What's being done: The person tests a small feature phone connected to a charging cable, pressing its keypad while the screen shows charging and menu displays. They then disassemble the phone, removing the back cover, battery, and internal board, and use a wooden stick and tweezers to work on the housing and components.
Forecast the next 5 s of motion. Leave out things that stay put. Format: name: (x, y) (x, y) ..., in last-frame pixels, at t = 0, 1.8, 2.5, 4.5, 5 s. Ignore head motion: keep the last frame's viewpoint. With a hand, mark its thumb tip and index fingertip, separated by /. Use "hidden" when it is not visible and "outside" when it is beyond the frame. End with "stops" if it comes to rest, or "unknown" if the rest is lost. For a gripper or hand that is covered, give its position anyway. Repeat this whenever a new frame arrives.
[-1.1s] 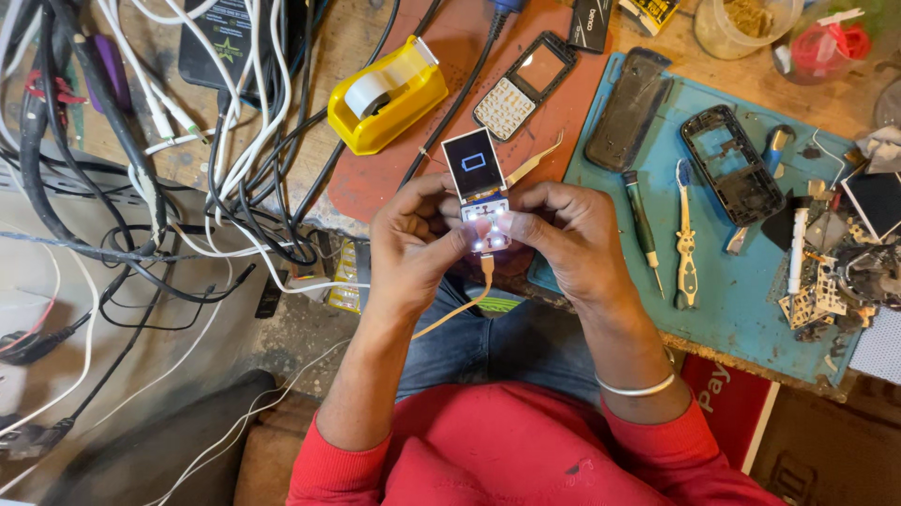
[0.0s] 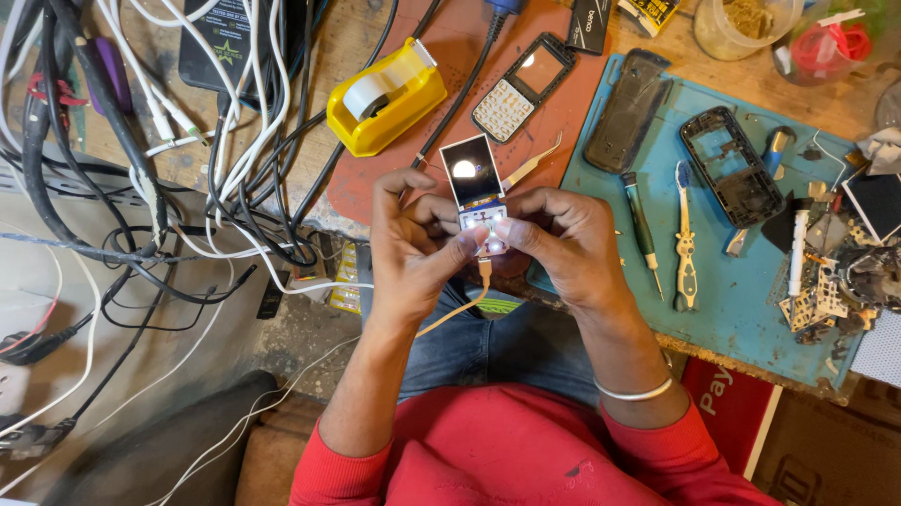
feature phone circuit board with screen: (479, 200) (480, 202) (481, 203) (466, 222) (440, 214)
white charging cable: (458, 312) (459, 314) (455, 309) (451, 329) (437, 317)
left hand: (480, 234)/(435, 181) (485, 235)/(448, 164) (482, 237)/(446, 165) (470, 259)/(425, 182) (452, 246)/(402, 170)

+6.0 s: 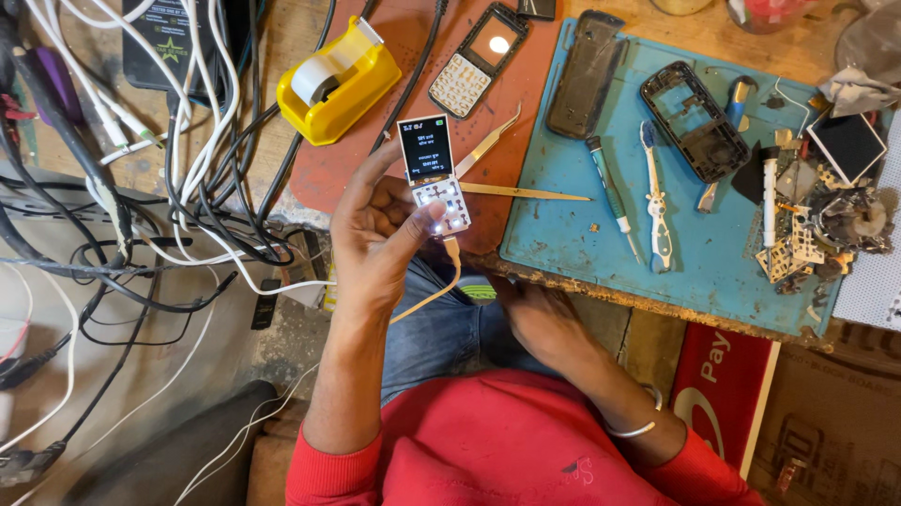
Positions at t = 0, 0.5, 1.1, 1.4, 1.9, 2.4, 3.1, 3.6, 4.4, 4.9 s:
feature phone circuit board with screen: (434, 179) (439, 184) (445, 187) stops
left hand: (440, 209)/(402, 142) (445, 215)/(410, 148) (451, 220)/(418, 154) stops
right hand: (507, 297)/(487, 263) (494, 290)/(494, 259) (465, 219)/(464, 212) (464, 216)/(465, 212) stops

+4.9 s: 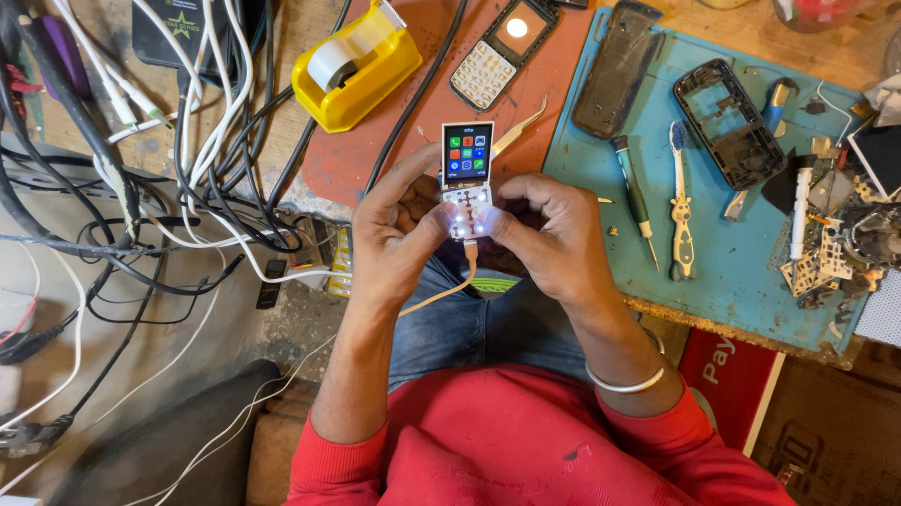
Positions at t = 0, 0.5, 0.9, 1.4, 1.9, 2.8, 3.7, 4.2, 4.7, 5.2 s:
left hand: (452, 211)/(443, 149) (468, 218)/(443, 147) (467, 217)/(445, 146) (465, 217)/(447, 146) (469, 212)/(450, 146) (481, 209)/(463, 151) (474, 200)/(458, 155) (466, 212)/(448, 151) (466, 210)/(447, 150) (436, 215)/(442, 155)

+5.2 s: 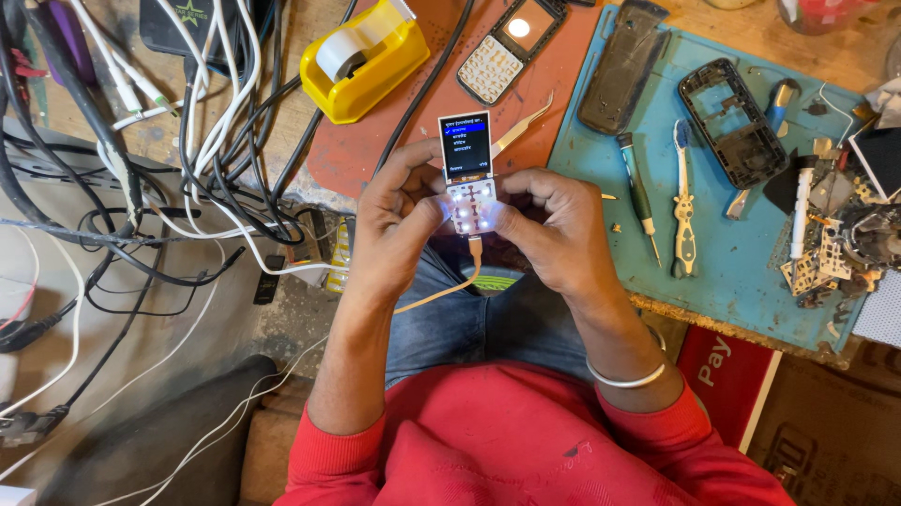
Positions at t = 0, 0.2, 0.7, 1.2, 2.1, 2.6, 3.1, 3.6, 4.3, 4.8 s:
left hand: (439, 209)/(446, 149) (441, 208)/(449, 149) (460, 214)/(449, 146) (470, 212)/(453, 149) (467, 203)/(450, 151) (481, 197)/(456, 148) (480, 194)/(453, 153) (503, 178)/(465, 144) (470, 188)/(445, 150) (467, 209)/(443, 145)

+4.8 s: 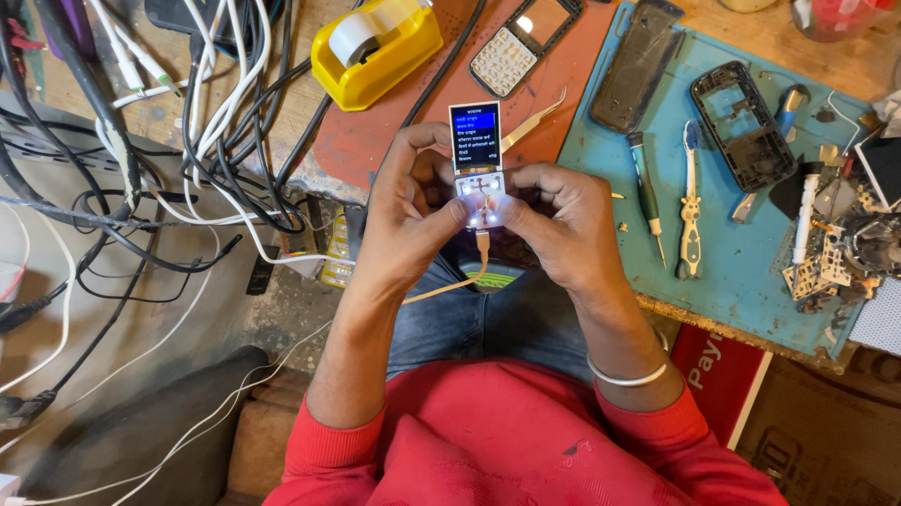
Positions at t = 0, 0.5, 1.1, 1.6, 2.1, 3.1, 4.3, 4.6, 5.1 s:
feature phone circuit board with screen: (479, 169) (478, 168) (478, 169) (481, 171) (479, 171) (488, 178) (425, 169) (418, 173) (399, 190)
white charging cable: (448, 288) (449, 288) (448, 288) (448, 291) (447, 290) (345, 277) (465, 263) (457, 240) (424, 266)
left hand: (477, 203)/(455, 137) (481, 197)/(456, 135) (484, 195)/(459, 135) (485, 200)/(463, 140) (484, 201)/(461, 140) (515, 219)/(482, 139) (416, 186)/(440, 105) (411, 198)/(419, 105) (428, 202)/(394, 129)
right hand: (493, 202)/(493, 191) (496, 199)/(494, 188) (497, 199)/(494, 189) (500, 195)/(499, 196) (501, 195)/(500, 196) (520, 195)/(502, 182) (528, 202)/(548, 184) (452, 255)/(473, 225) (461, 251)/(478, 225)

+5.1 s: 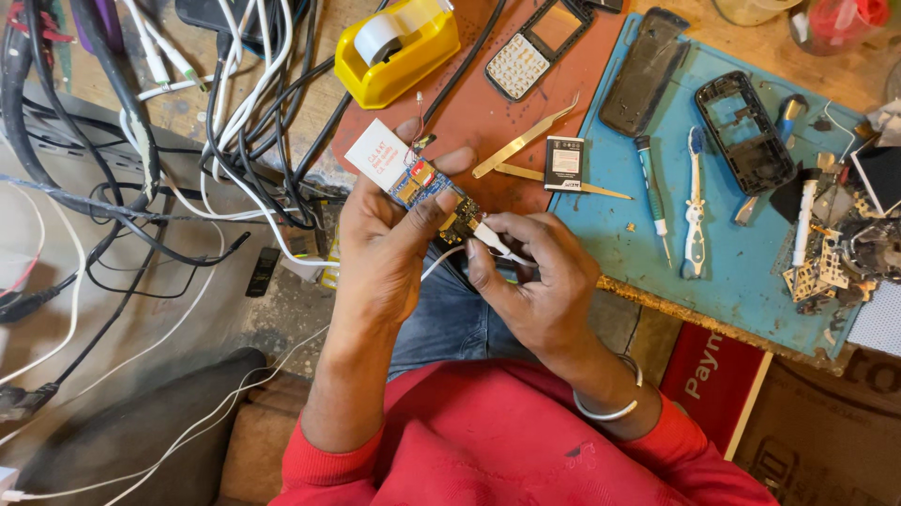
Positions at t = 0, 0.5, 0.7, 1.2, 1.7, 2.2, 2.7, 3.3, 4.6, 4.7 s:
feature phone circuit board with screen: (418, 184) (407, 192) (406, 190) (375, 177) (431, 182) (459, 190) (490, 199) (452, 222) (508, 231) (522, 218)
white charging cable: (441, 257) (447, 269) (447, 270) (426, 258) (339, 224) stops
left hand: (447, 196)/(414, 126) (445, 203)/(391, 132) (442, 204)/(389, 134) (415, 189)/(359, 117) (456, 200)/(414, 122) (480, 210)/(451, 141) (496, 222)/(472, 141) (412, 189)/(502, 146) (468, 189)/(539, 171) (464, 191)/(537, 193)
right hand: (477, 244)/(494, 219) (476, 248)/(488, 212) (476, 248)/(488, 213) (449, 290)/(464, 242) (514, 252)/(525, 225) (577, 222)/(552, 203) (579, 211)/(529, 206) (549, 233)/(538, 205) (526, 240)/(518, 203) (539, 229)/(534, 195)

